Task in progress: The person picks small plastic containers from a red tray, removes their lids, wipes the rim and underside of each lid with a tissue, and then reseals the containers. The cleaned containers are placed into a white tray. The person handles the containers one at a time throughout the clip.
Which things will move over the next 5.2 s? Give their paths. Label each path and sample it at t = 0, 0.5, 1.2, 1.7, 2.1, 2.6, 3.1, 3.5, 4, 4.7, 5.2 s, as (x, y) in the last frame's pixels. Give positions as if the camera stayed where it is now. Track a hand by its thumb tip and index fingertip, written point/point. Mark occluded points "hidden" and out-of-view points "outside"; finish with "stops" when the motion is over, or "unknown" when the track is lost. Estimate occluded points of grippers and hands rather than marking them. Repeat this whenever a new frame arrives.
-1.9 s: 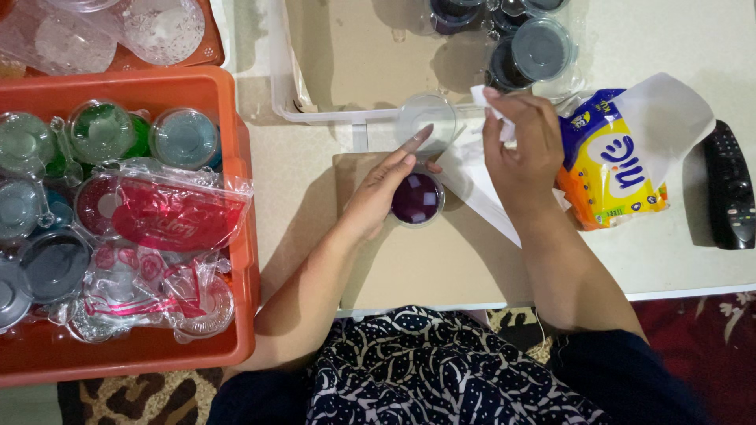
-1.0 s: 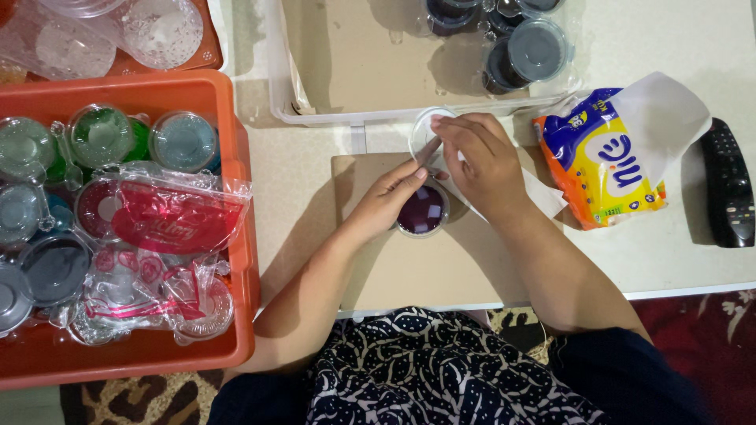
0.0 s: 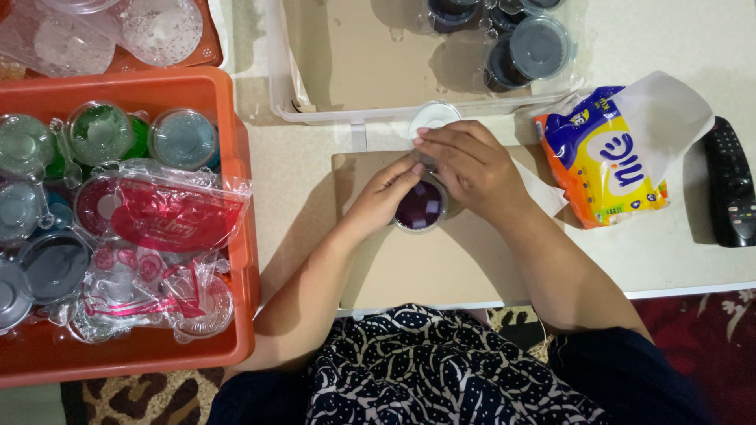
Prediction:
small wad of white tissue: (418, 137) (443, 116) (413, 144) (436, 118) (414, 141) (437, 118) (416, 140) (430, 124) (418, 136) (430, 141) (428, 130)
left hand: (418, 171)/(431, 160) (426, 174)/(438, 147) (419, 174)/(430, 164) (433, 179)/(447, 180) (413, 171)/(425, 157) (426, 171)/(444, 169) (409, 161)/(423, 140) (421, 173)/(436, 152) (409, 163)/(417, 143) (419, 164)/(428, 142) (417, 155)/(429, 132)
right hand: (437, 159)/(420, 143) (455, 137)/(442, 122) (434, 167)/(413, 149) (456, 141)/(436, 121) (434, 165)/(415, 149) (455, 138)/(439, 121) (437, 161)/(418, 148) (449, 143)/(433, 128) (437, 160)/(418, 140) (449, 157)/(434, 140) (446, 160)/(433, 137)

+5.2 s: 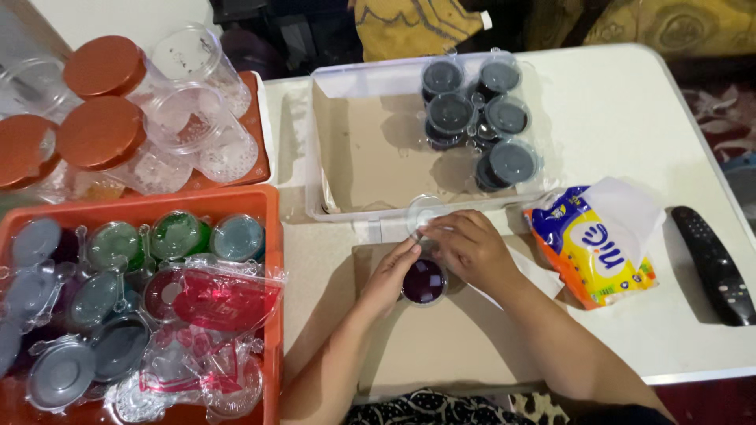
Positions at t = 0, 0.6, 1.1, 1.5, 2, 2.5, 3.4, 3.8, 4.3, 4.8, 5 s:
small wad of white tissue: (423, 227) (428, 223) (415, 233) (417, 229) (409, 238) (409, 240) (420, 225) (436, 209) (406, 236) (436, 209) (433, 211)
left hand: (418, 246)/(428, 229) (418, 250)/(426, 234) (418, 251)/(427, 237) (424, 258)/(436, 251) (403, 237)/(426, 236) (405, 240)/(427, 236) (420, 251)/(433, 247) (426, 257)/(437, 237) (407, 246)/(419, 233) (419, 251)/(432, 230) (427, 258)/(439, 241)
right hand: (440, 249)/(427, 232) (447, 236)/(429, 223) (436, 251)/(415, 236) (436, 246)/(418, 231) (433, 254)/(414, 242) (427, 254)/(411, 243) (439, 240)/(420, 225) (450, 228)/(431, 213) (426, 256)/(408, 244) (449, 224)/(432, 209) (447, 229)/(428, 215)

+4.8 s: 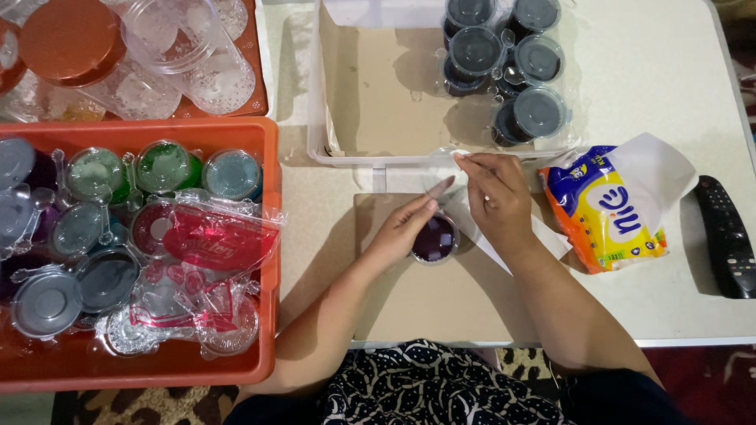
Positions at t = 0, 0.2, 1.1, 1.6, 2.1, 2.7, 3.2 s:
small cup of purple jelly with clear hinged lid: (435, 234) (438, 240) (425, 225) (436, 239) (425, 225) stops
small wad of white tissue: (459, 157) (456, 160) (440, 171) (435, 180) (421, 194) (446, 171) (420, 188)
left hand: (435, 203)/(450, 181) (441, 211)/(455, 194) (420, 193)/(432, 171) (436, 208)/(445, 198) (400, 184)/(435, 177) (403, 183)/(434, 179) (396, 180)/(425, 178)
right hand: (472, 175)/(457, 157) (469, 181)/(451, 163) (457, 191)/(442, 174) (451, 197)/(439, 184) (439, 210)/(426, 200) (457, 182)/(447, 173) (439, 208)/(425, 194)

